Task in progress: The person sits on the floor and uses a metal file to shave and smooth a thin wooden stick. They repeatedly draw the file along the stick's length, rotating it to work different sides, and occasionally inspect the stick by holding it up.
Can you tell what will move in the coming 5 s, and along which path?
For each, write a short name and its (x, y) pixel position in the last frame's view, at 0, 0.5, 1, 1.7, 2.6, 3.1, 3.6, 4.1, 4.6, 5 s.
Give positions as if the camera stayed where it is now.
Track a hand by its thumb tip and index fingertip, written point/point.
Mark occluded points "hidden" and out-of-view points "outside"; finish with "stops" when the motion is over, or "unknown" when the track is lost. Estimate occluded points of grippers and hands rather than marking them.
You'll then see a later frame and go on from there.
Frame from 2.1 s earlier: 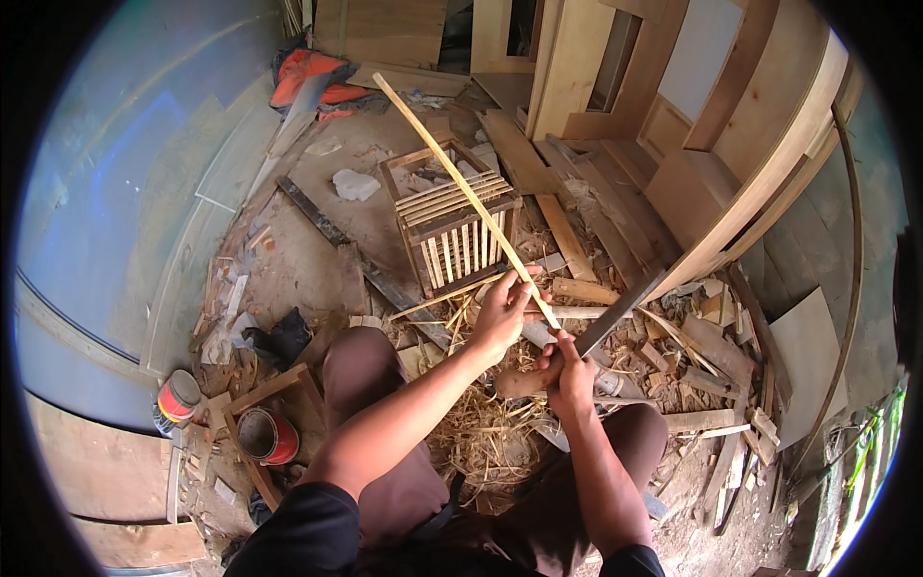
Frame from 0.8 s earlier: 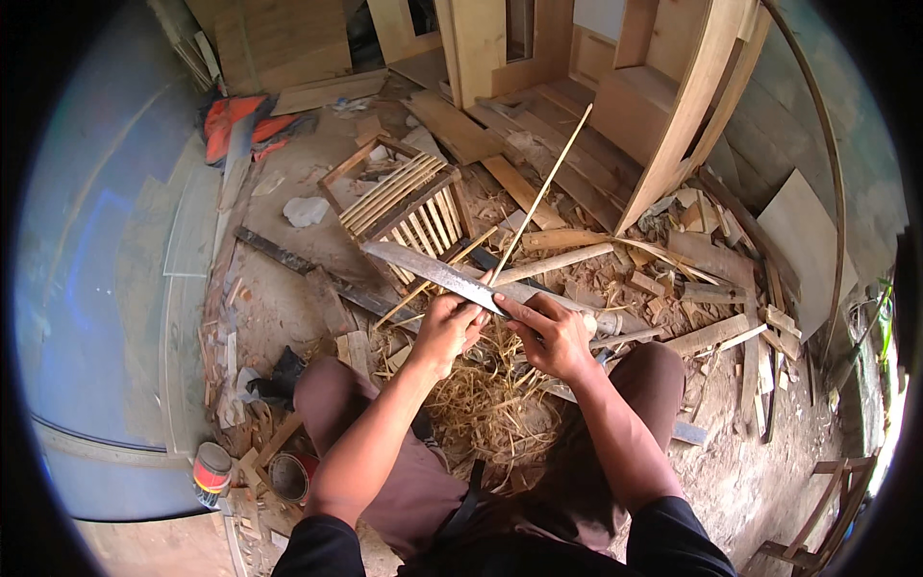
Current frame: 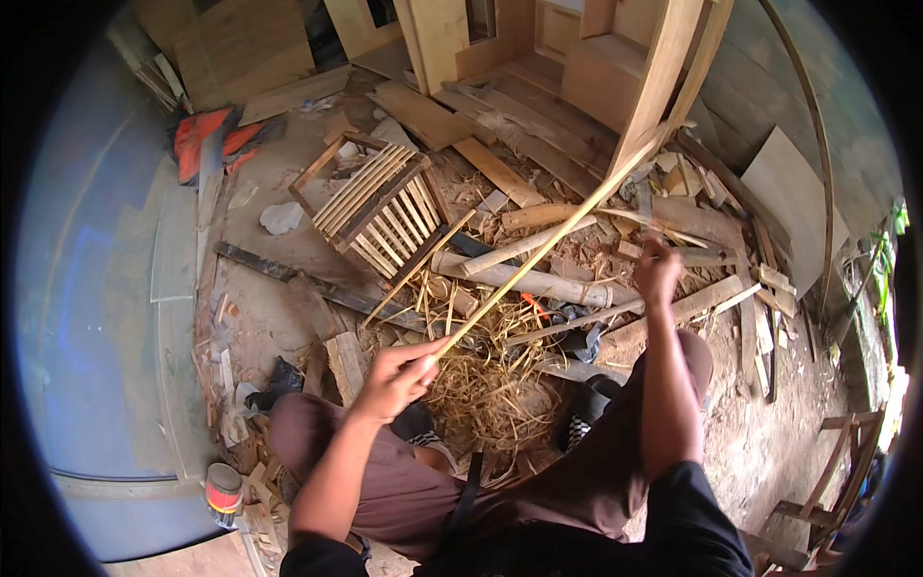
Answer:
thin bamboo stick: (549, 242) (508, 234) (508, 223) (504, 255) (604, 315) (569, 359) (592, 356) (589, 306) (528, 417) (574, 341)
long metal blade with wooden handle: (648, 224) (498, 267) (451, 303) (620, 206) (562, 367) (562, 370) (596, 320) (555, 352) (575, 328) (554, 325)
left hand: (426, 358)/(442, 331) (446, 332)/(458, 306) (444, 331)/(460, 314) (433, 358)/(448, 337) (548, 402)/(551, 411) (500, 460)/(507, 465) (519, 452)/(527, 448) (552, 388)/(557, 386) (447, 514)/(452, 512) (513, 448)/(520, 436)
right hand: (641, 245)/(642, 232) (541, 307)/(534, 280) (508, 329)/(491, 306) (629, 253)/(633, 230) (599, 404)/(593, 381) (600, 403)/(595, 378) (619, 379)/(621, 350) (593, 383)/(586, 360) (610, 369)/(606, 344) (594, 369)/(590, 349)

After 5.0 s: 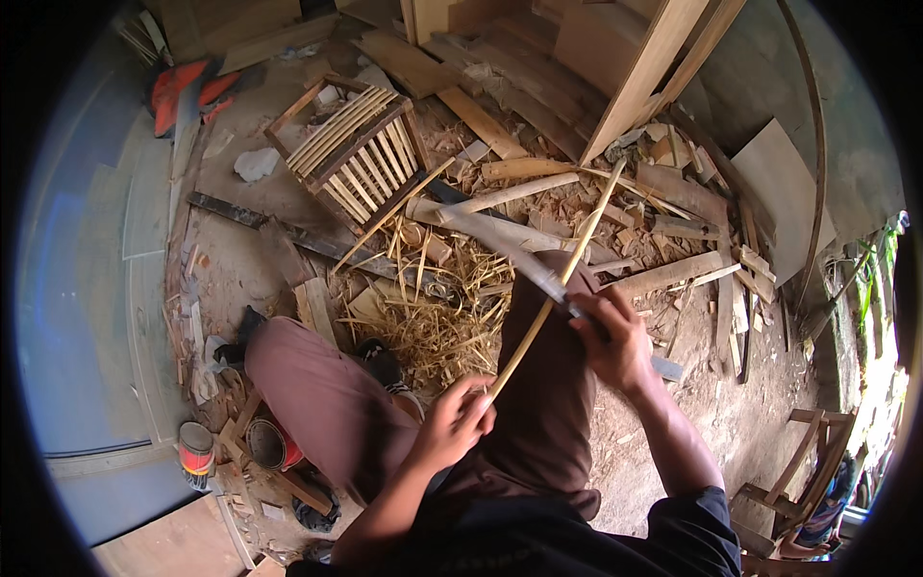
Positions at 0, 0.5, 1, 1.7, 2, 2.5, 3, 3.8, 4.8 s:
thin bamboo stick: (557, 291) (558, 270) (497, 370) (397, 239) (390, 255) (362, 244) (373, 249) (422, 287) (423, 403)
long metal blade with wooden handle: (537, 273) (514, 308) (536, 283) (524, 205) (433, 186) (338, 275) (369, 347) (413, 308) (422, 281)
left hand: (487, 400)/(495, 389) (506, 371)/(514, 366) (415, 476)/(421, 471) (382, 401)/(392, 379) (374, 403)/(385, 379) (377, 389)/(382, 370) (385, 360)/(387, 356) (411, 405)/(414, 401) (384, 533)/(387, 530)
right hand: (576, 322)/(573, 301) (556, 345)/(549, 326) (575, 321)/(572, 303) (573, 276)/(535, 288) (487, 288)/(475, 251) (421, 315)/(388, 285) (425, 359)/(401, 343) (460, 328)/(445, 309) (475, 305)/(462, 284)

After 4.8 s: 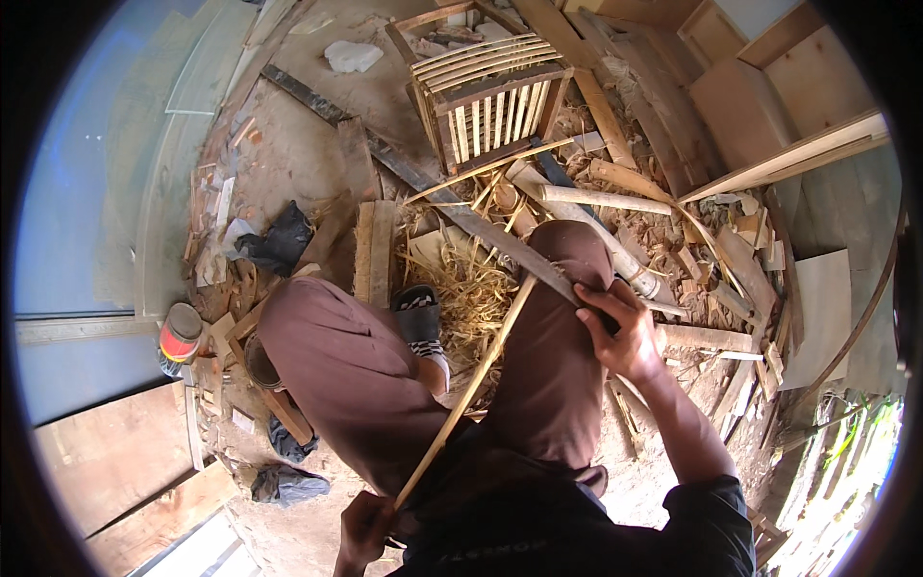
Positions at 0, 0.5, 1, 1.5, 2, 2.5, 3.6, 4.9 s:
thin bamboo stick: (476, 381) (561, 256) (574, 255) (531, 304) (497, 349) (404, 338) (480, 295) (405, 345)
long metal blade with wooden handle: (539, 265) (529, 282) (527, 310) (513, 307) (512, 305) (584, 250) (550, 234) (546, 236)
left hand: (392, 504)/(394, 501) (499, 374)/(499, 361) (509, 368)/(513, 346) (456, 430)/(462, 410) (418, 481)/(418, 463) (366, 491)/(377, 474) (409, 434)/(417, 417) (367, 474)/(341, 415)
right hand: (582, 313)/(581, 288) (576, 325)/(576, 299) (566, 346)/(565, 323) (556, 343)/(555, 320) (559, 337)/(557, 315) (605, 298)/(603, 285) (520, 229)/(505, 224) (518, 228)/(508, 232)

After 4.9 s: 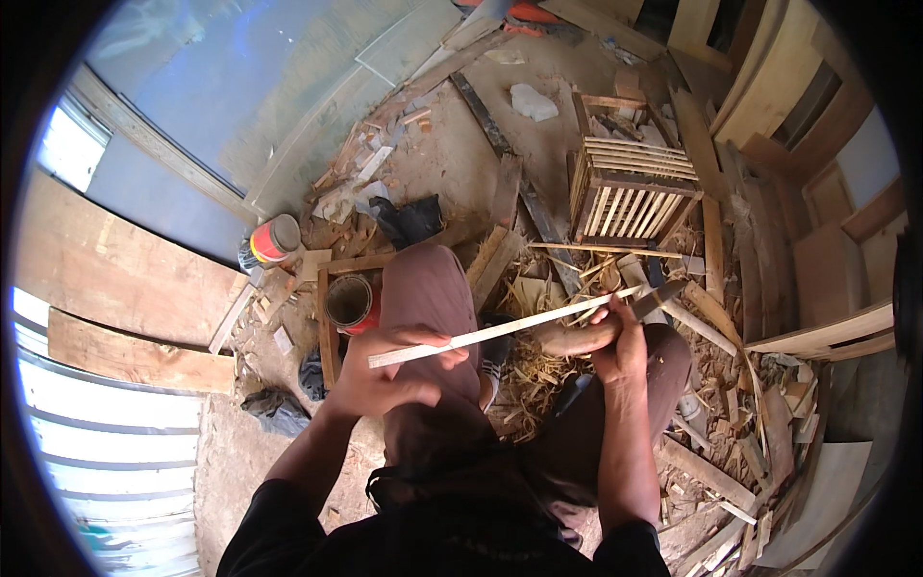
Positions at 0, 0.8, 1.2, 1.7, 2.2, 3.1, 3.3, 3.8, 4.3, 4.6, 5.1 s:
thin bamboo stick: (505, 329) (557, 285) (592, 281) (625, 271) (666, 322) (670, 337) (655, 354) (591, 388) (529, 382) (608, 326) (674, 320)
long metal blade with wooden handle: (635, 310) (616, 275) (645, 282) (702, 307) (634, 338) (598, 365) (604, 365) (620, 356) (727, 357) (731, 328) (615, 361)
left hand: (431, 396)/(446, 338) (617, 182)/(602, 188) (565, 234)/(568, 230) (531, 346)/(545, 330) (585, 385)/(596, 374) (585, 396)/(589, 393) (563, 406)/(572, 402) (464, 445)/(477, 435) (387, 448)/(395, 437) (504, 408)/(518, 394) (596, 385)/(608, 373)
right hand: (617, 295)/(608, 296) (560, 306)/(556, 297) (596, 285)/(593, 284) (690, 291)/(674, 281) (644, 399)/(658, 382) (613, 407)/(627, 389) (617, 407)/(631, 390) (631, 395)/(644, 382) (705, 368)/(712, 367) (709, 365)/(719, 357) (625, 408)/(633, 384)

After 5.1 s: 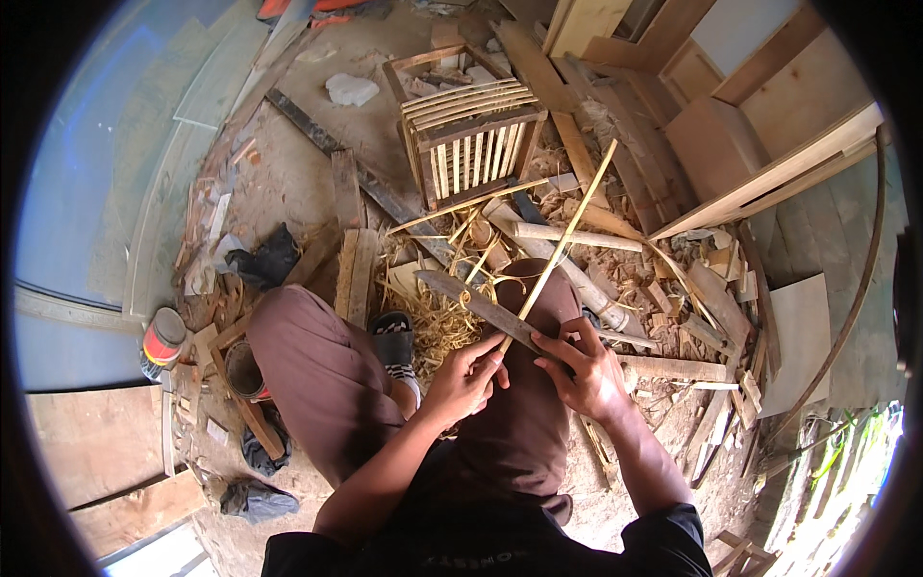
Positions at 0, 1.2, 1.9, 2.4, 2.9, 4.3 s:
thin bamboo stick: (557, 254) (472, 396) (585, 282) (544, 310) (494, 372) (545, 305)
long metal blade with wooden handle: (509, 323) (547, 299) (525, 320) (506, 331) (531, 299) (509, 335)
left hand: (502, 354)/(510, 335) (348, 512)/(355, 494) (510, 369)/(521, 346) (459, 415)/(471, 389) (382, 488)/(392, 464) (466, 411)/(475, 388)
right hand: (542, 365)/(539, 339) (568, 342)/(570, 322) (555, 363)/(556, 337) (541, 367)/(539, 344) (555, 345)/(557, 321) (541, 371)/(540, 346)

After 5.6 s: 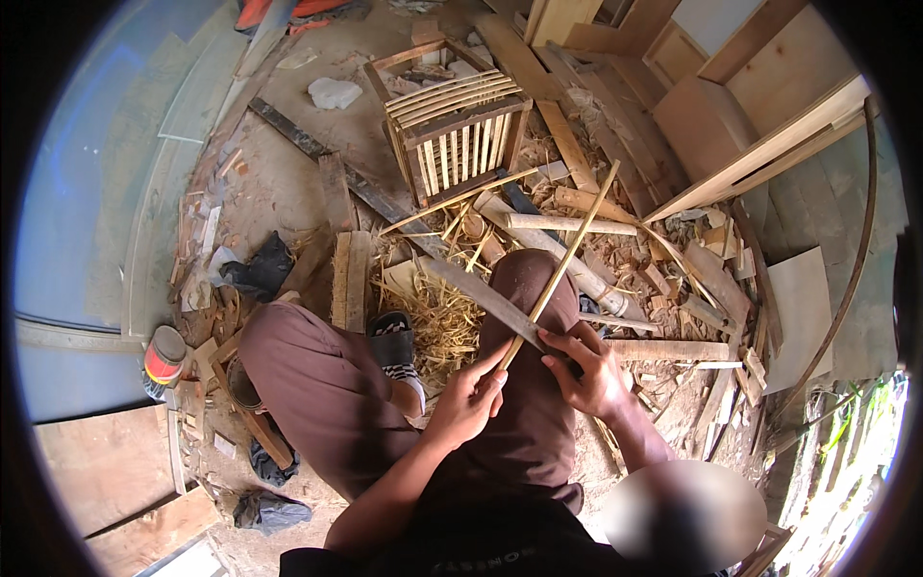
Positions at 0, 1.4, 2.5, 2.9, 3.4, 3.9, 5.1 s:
thin bamboo stick: (561, 270) (410, 379) (484, 359) (466, 365) (520, 308) (461, 392) (487, 370)
long metal blade with wooden handle: (515, 319) (547, 286) (523, 290) (553, 258) (514, 310) (520, 295) (520, 299)
left hand: (506, 376)/(511, 344) (329, 520)/(338, 499) (397, 481)/(401, 455) (385, 490)/(388, 464) (449, 430)/(456, 400) (375, 509)/(379, 486) (396, 489)/(402, 476)
right hand: (546, 362)/(543, 334) (566, 326)/(567, 304) (552, 328)/(552, 305) (568, 317)/(571, 293) (544, 346)/(551, 330) (550, 333)/(558, 318) (548, 337)/(556, 321)

